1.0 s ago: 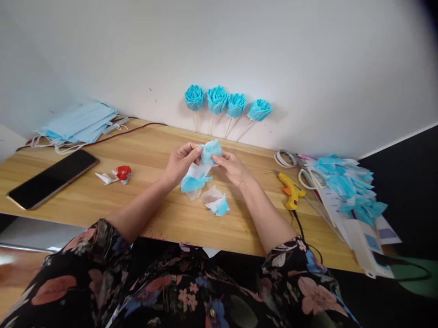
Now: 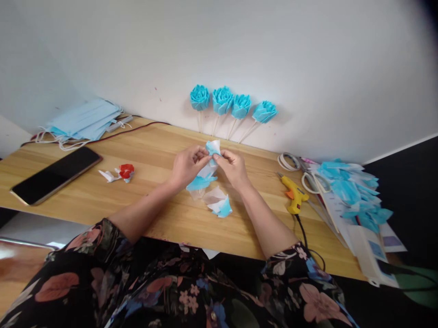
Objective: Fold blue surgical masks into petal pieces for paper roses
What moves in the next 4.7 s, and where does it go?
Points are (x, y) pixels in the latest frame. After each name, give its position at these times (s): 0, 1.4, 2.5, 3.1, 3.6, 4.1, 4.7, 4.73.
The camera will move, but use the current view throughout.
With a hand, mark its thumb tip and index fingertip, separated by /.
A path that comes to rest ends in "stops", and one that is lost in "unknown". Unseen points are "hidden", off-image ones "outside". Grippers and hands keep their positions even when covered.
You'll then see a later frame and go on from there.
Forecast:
small blue-and-white square of mask fabric: (214, 149) (226, 149) (224, 148) (219, 149) (222, 153) (220, 154) (219, 147) (219, 147)
left hand: (210, 157)/(207, 157) (131, 116)/(132, 127) (191, 152)/(191, 141) (218, 145)/(212, 145) (219, 146)/(212, 147) (219, 146)/(212, 148) (216, 142)/(211, 142) (216, 142)/(211, 142)
right hand: (214, 155)/(213, 161) (226, 150)/(227, 156) (226, 149)/(225, 153) (230, 148)/(231, 143) (229, 148)/(228, 151) (226, 148)/(226, 152) (230, 148)/(230, 147) (229, 148)/(229, 147)

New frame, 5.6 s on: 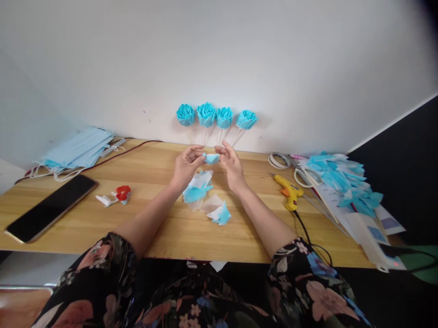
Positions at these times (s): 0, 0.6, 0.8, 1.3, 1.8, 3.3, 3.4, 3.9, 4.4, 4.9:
left hand: (207, 157)/(202, 148) (209, 154)/(210, 161) (207, 153)/(211, 159) (206, 155)/(205, 159) (212, 160)/(209, 158) (211, 160)/(208, 163) (210, 159)/(204, 165) (210, 161)/(206, 167) (211, 160)/(211, 163) (209, 158)/(206, 161)
right hand: (219, 155)/(218, 147) (218, 157)/(216, 158) (212, 161)/(209, 158) (220, 157)/(217, 149) (218, 156)/(216, 157) (219, 155)/(218, 157) (220, 155)/(218, 157) (226, 150)/(216, 150) (219, 154)/(219, 158) (221, 154)/(218, 160)

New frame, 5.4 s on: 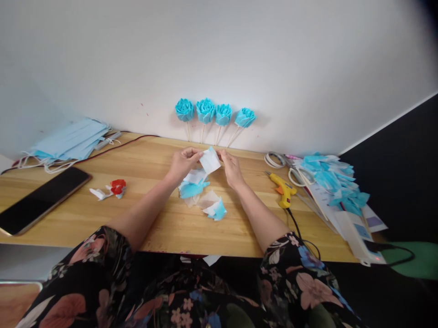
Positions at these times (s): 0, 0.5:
small blue-and-white square of mask fabric: (210, 160) (218, 155)
left hand: (206, 153)/(202, 155) (196, 150)/(195, 141)
right hand: (221, 150)/(211, 156) (223, 149)/(222, 156)

